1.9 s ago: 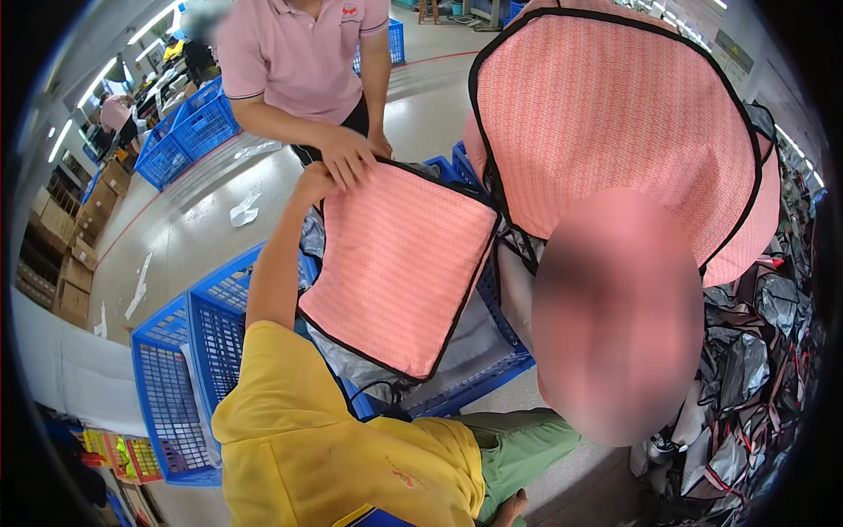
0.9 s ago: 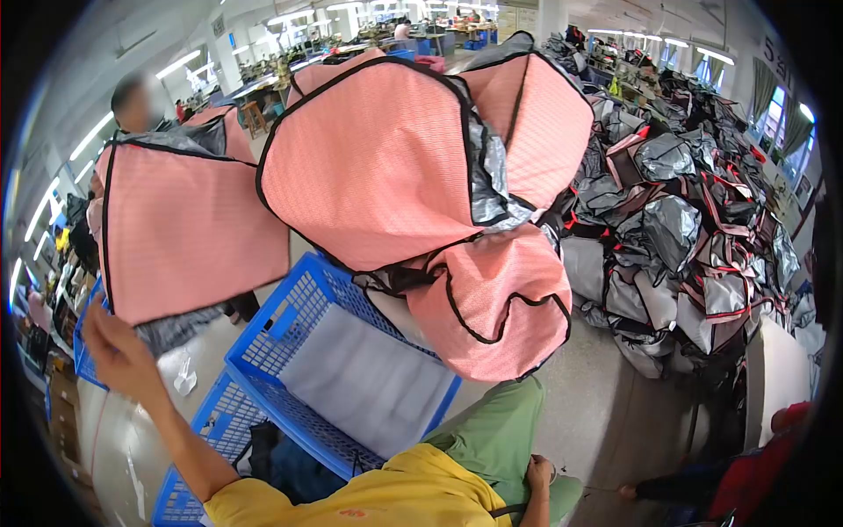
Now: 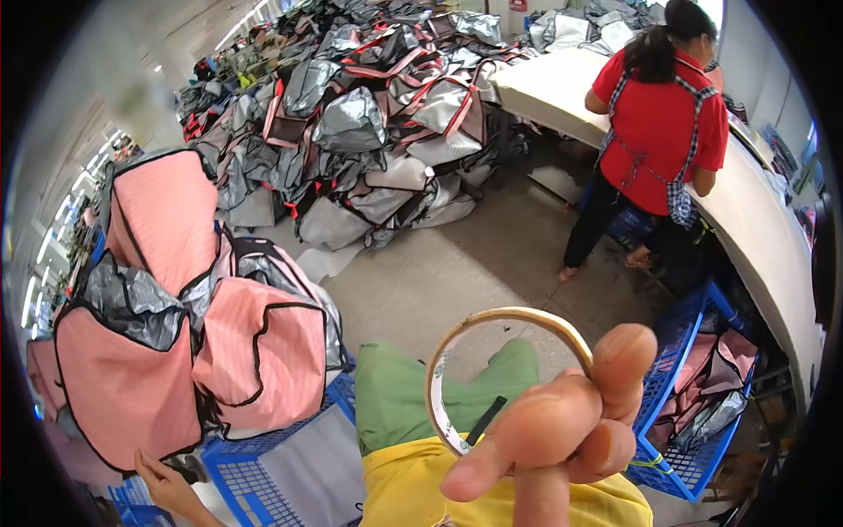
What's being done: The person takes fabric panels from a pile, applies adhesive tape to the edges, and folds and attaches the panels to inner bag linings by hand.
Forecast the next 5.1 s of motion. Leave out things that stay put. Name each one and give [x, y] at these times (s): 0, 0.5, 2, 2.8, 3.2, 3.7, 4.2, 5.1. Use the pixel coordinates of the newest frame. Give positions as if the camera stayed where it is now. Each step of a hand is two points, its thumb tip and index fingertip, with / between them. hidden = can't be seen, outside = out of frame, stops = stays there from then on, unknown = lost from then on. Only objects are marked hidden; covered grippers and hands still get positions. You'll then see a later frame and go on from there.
pink fabric bag with silver lining: [128, 385] [128, 385] hidden [506, 354] [491, 352] [494, 355] [488, 353] [482, 348]
roll of adhesive tape: [508, 382] [366, 390] hidden hidden hidden hidden [571, 393] [560, 431]
left hand: [144, 457]/[134, 449] [140, 488]/[130, 487] unknown
right hand: [608, 443]/[598, 297] [466, 408]/[387, 287] unknown

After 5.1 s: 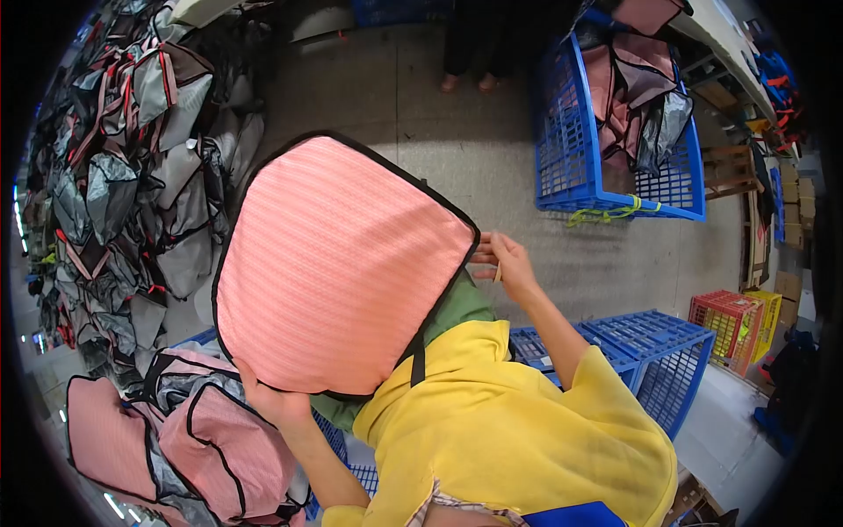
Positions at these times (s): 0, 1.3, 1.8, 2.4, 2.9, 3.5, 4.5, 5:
pink fabric bag with silver lining: [340, 263] [309, 280] [293, 296] [297, 281] [309, 271] [209, 226] [337, 300] [386, 241]
roll of adhesive tape: [498, 271] [436, 309] [435, 291] [428, 303] [441, 297] [355, 347] [618, 279] hidden
right hand: [496, 231]/[479, 235] [409, 278]/[412, 288] [396, 301]/[399, 308] [382, 322]/[391, 323] [392, 309]/[404, 314] [317, 307]/[317, 320] [526, 248]/[566, 213] [553, 183]/[567, 182]

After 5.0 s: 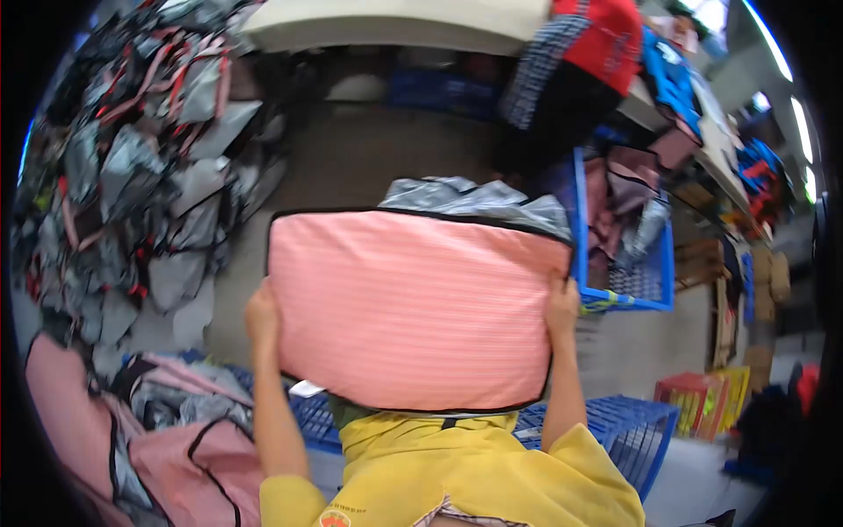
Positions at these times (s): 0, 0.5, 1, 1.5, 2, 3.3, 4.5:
pink fabric bag with silver lining: [415, 306] [394, 306] [364, 315] [375, 309] stops
left hand: [263, 282]/[263, 281] [264, 328]/[271, 332] [242, 381]/[252, 369] [314, 403]/[320, 398] [329, 383]/[310, 366] [304, 382]/[299, 364] [308, 383]/[300, 373]
right hand: [553, 276]/[561, 276] [563, 267]/[568, 262] [539, 256]/[549, 248] [539, 258]/[550, 250] [544, 258]/[547, 257] [542, 265]/[545, 259] [542, 265]/[543, 261]

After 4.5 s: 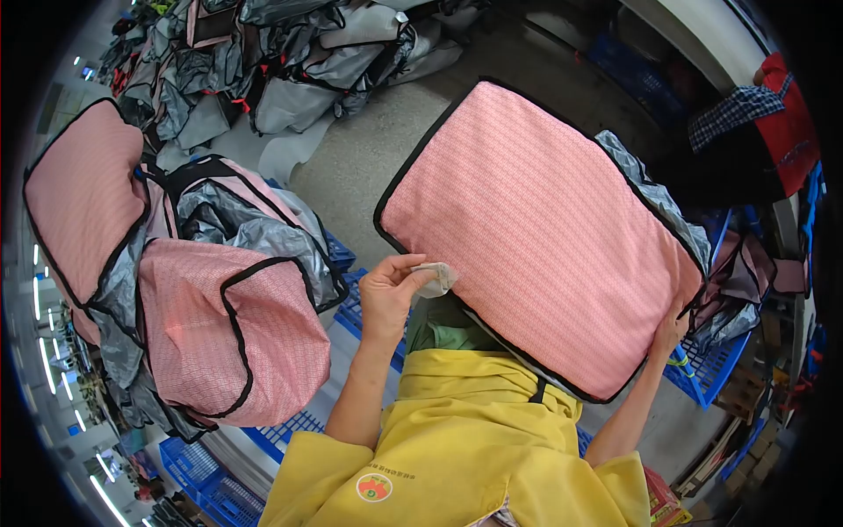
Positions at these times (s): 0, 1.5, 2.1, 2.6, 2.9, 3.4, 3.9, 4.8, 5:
pink fabric bag with silver lining: [543, 237] [535, 237] [534, 239] [541, 239] [552, 243] [591, 271] [597, 282] [579, 257] [575, 257]
roll of adhesive tape: hidden hidden hidden hidden hidden [682, 315] [678, 316] [734, 479] hidden
left hand: [430, 273]/[426, 257] [456, 279]/[420, 225] [448, 274]/[436, 237] [444, 276]/[438, 244] [432, 262]/[424, 235] [541, 278]/[555, 257] [527, 359]/[575, 329] [520, 344]/[542, 327] [518, 342]/[541, 324]
right hand: [683, 294]/[679, 290] [679, 293]/[680, 291] [679, 294]/[682, 288] [680, 296]/[684, 294] [676, 297]/[670, 307] [676, 295]/[672, 299] [675, 291]/[669, 295] unknown

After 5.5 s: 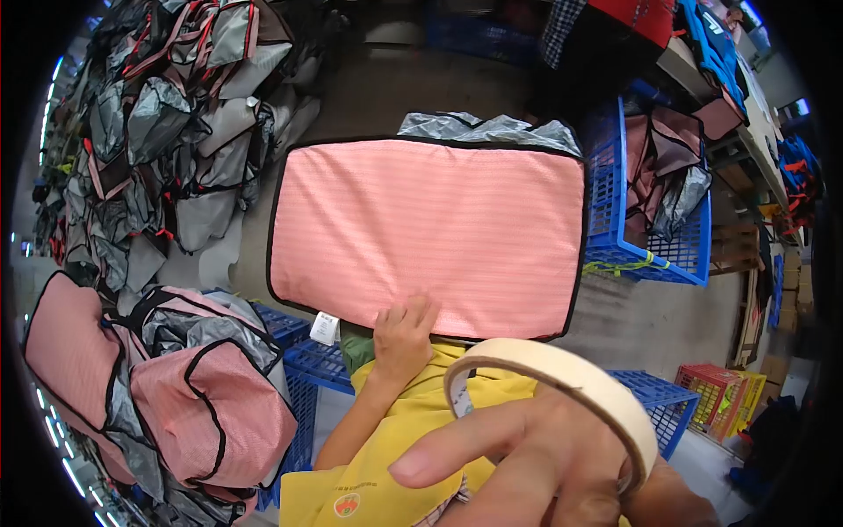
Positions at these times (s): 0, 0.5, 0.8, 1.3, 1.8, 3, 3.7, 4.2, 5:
pink fabric bag with silver lining: [428, 235] [416, 225] [411, 224] [415, 205] [375, 99] [447, 187] [422, 225] [450, 218] [444, 221]
roll of adhesive tape: [551, 419] [621, 179] [606, 174] [589, 169] [676, 116] [561, 269] [611, 268] [588, 261] [591, 273]
left hand: [422, 326]/[434, 301] [420, 328]/[431, 300] [414, 324]/[426, 294] [286, 149]/[286, 150] [164, 126]/[176, 128] [388, 265]/[417, 234] [462, 348]/[482, 322] [414, 291]/[417, 269] [376, 268]/[380, 283]
right hand: [623, 523]/[677, 492] [590, 159]/[601, 140] [572, 146]/[579, 166] [577, 148]/[578, 169] [653, 110]/[636, 115] [533, 288]/[535, 280] [573, 251]/[589, 243] [564, 258]/[567, 258] [573, 290]/[575, 298]

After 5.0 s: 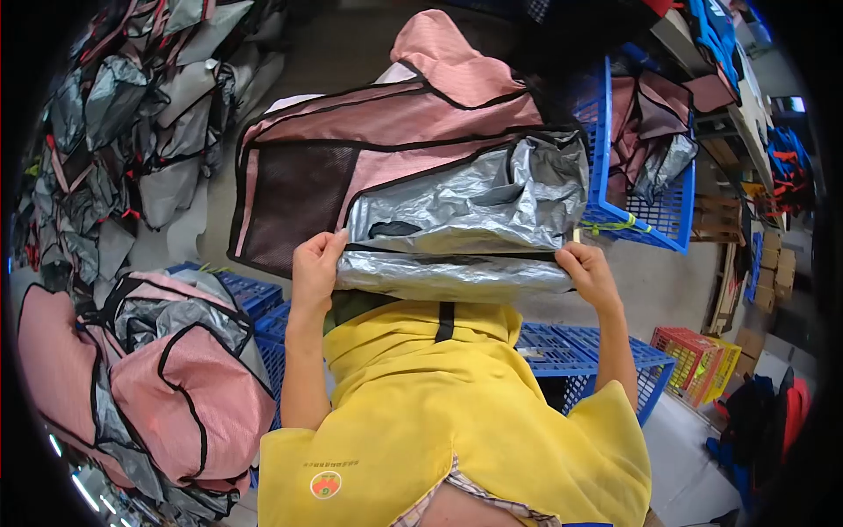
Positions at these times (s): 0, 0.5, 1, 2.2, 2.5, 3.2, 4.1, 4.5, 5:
pink fabric bag with silver lining: [415, 178] [417, 179] [409, 178] [403, 201] [430, 202] [464, 190] [468, 173] [417, 189] [416, 186]
roll of adhesive tape: [576, 237] [589, 218] [513, 178] [494, 291] [520, 311] [609, 207] [626, 294] [667, 260] [601, 179]
left hand: [341, 232]/[347, 248] [341, 240]/[347, 256] [345, 250]/[351, 262] [383, 324]/[370, 309] [396, 296]/[402, 283] [353, 307]/[355, 299] [361, 273]/[366, 228] [425, 303]/[450, 276] [400, 294]/[397, 267]
right hand: [556, 254]/[557, 262] [518, 241]/[541, 208] [458, 216]/[480, 202] [472, 319]/[462, 306] [477, 335]/[478, 316] [586, 228]/[589, 207] [579, 291]/[582, 284] [627, 271]/[634, 244] [548, 180]/[566, 186]

